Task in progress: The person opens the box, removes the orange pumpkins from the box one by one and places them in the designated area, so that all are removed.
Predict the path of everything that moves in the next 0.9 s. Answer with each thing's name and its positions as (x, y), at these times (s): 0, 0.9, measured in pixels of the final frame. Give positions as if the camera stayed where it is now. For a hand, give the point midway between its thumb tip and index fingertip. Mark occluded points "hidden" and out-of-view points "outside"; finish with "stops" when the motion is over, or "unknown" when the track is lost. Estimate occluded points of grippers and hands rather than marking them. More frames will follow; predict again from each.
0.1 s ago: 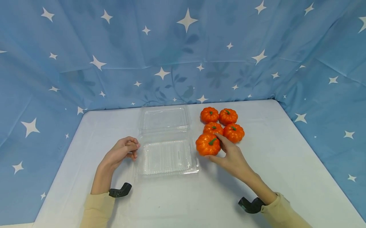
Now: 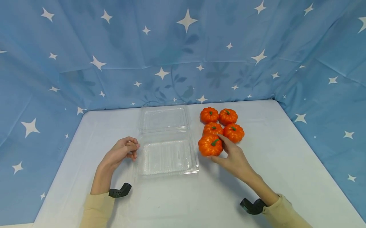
small orange pumpkin: (210, 146) (221, 148)
right hand: (217, 146) (227, 148)

